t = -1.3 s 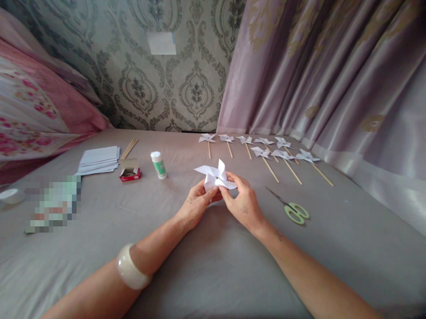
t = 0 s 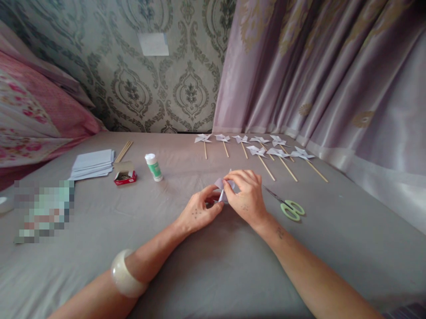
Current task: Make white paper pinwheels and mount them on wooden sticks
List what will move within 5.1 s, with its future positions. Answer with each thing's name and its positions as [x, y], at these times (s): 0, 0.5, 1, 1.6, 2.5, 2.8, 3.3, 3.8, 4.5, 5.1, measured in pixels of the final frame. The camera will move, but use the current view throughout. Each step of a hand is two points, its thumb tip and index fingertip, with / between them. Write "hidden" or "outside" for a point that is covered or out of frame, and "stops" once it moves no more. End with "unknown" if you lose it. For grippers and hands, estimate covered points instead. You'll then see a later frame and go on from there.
white paper pinwheel: [222, 190] [220, 181] [217, 186] [218, 192] [212, 191] [212, 190] [212, 185] [213, 183] stops
small metal thumbtack: hidden hidden [217, 188] hidden hidden [217, 202] [217, 190] stops
left hand: [224, 204]/[228, 190] [221, 190]/[221, 181] [210, 186]/[212, 180] [212, 189]/[214, 184] [205, 186]/[208, 181] [206, 187]/[209, 184] [205, 181]/[205, 179] [205, 181]/[205, 178] [207, 179]/[208, 179] [208, 179]/[209, 179]
right hand: [225, 182]/[223, 182] [220, 182]/[217, 184] [226, 178]/[222, 173] [222, 182]/[221, 190] [225, 211]/[218, 206] [220, 205]/[217, 205] [218, 192]/[216, 192] [220, 189]/[217, 189] stops

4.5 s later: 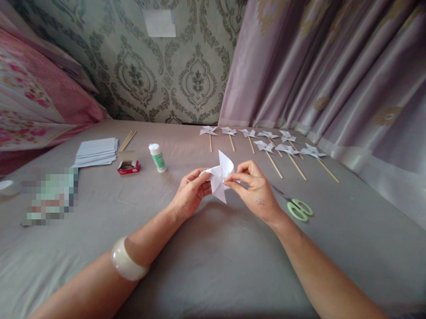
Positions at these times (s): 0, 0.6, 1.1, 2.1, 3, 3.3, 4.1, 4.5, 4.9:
left hand: [213, 173]/[213, 173] [214, 173]/[215, 173] [218, 178]/[220, 174] [223, 183]/[223, 178] [226, 186]/[224, 179] [226, 185]/[223, 179] [224, 185]/[222, 181] [225, 186]/[222, 182] [221, 183]/[220, 182]

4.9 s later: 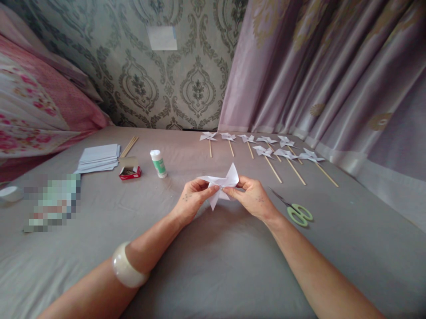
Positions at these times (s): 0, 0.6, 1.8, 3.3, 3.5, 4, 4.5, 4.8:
white paper pinwheel: [221, 186] [221, 188] [222, 187] [223, 185] [222, 185] [230, 178] [235, 173] [231, 177]
left hand: [221, 188]/[220, 187] [225, 191]/[222, 186] [221, 186]/[219, 188] [224, 192]/[215, 175] [225, 193]/[217, 177] [222, 183]/[219, 187] [220, 183]/[219, 189] [208, 187]/[206, 194]
right hand: [223, 189]/[222, 184] [223, 189]/[221, 187] [225, 186]/[221, 184] [223, 186]/[223, 184] [222, 186]/[222, 184] [229, 179]/[230, 180] [233, 177]/[238, 176] [229, 180]/[232, 179]

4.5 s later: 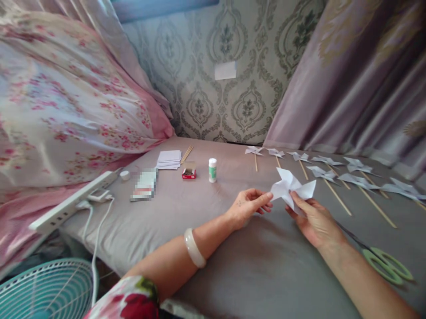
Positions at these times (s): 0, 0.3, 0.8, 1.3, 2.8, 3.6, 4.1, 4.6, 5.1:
white paper pinwheel: [290, 189] [285, 192] [275, 194] [273, 194] [267, 194] stops
small metal thumbtack: hidden hidden hidden [273, 198] [268, 202] stops
left hand: [277, 195]/[271, 202] [267, 196]/[260, 202] [278, 202]/[270, 197] [275, 200]/[271, 199] [271, 199]/[267, 200] [269, 200]/[267, 201] [269, 199]/[267, 200] [265, 194]/[266, 199] [262, 191]/[265, 198]
right hand: [289, 193]/[293, 193] [282, 194]/[285, 195] [277, 198]/[275, 194] [278, 197]/[279, 192] [273, 205]/[268, 206] stops

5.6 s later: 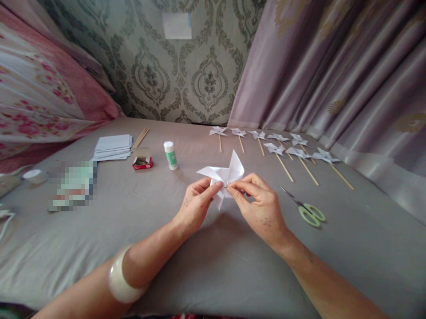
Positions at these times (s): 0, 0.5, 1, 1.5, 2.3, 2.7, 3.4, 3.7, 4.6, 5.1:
white paper pinwheel: [224, 180] [225, 180] [225, 179] [227, 180] [226, 182] [224, 189] [261, 185] [269, 185] [265, 189] [253, 190]
wooden stick: hidden hidden hidden hidden hidden hidden hidden [140, 138] [137, 110] [182, 138]
left hand: [225, 183]/[226, 188] [226, 186]/[228, 189] [227, 187]/[229, 187] [229, 189]/[228, 185] [215, 182]/[212, 174] [114, 113]/[114, 123] unknown
right hand: [232, 189]/[226, 188] [232, 188]/[227, 189] [232, 188]/[229, 191] [233, 186]/[245, 173] [228, 188]/[227, 181] [224, 192]/[221, 189] [254, 175]/[252, 184] [256, 175]/[254, 188] [254, 180]/[250, 192] [247, 181]/[245, 193]

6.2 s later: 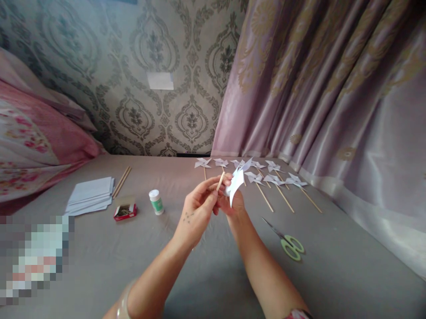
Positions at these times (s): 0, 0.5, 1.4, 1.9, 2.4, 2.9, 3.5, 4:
white paper pinwheel: [236, 181] [234, 182] [233, 180] [222, 169] [214, 174] [211, 179] [208, 184] [208, 189]
wooden stick: [212, 202] [215, 202] [214, 201] [205, 209] [203, 210] [207, 207] [204, 210] [204, 212]
left hand: [222, 191]/[224, 181] [224, 192]/[225, 181] [225, 193]/[226, 182] [220, 190]/[219, 187] [215, 191]/[212, 189] [208, 189]/[210, 184] [206, 190]/[204, 184] [206, 194]/[201, 187]
right hand: [229, 179]/[229, 182] [230, 183]/[226, 184] [228, 183]/[226, 186] [223, 175]/[220, 175] [213, 176]/[212, 177] [209, 181]/[208, 181] [206, 187]/[210, 189] [205, 191]/[207, 191]

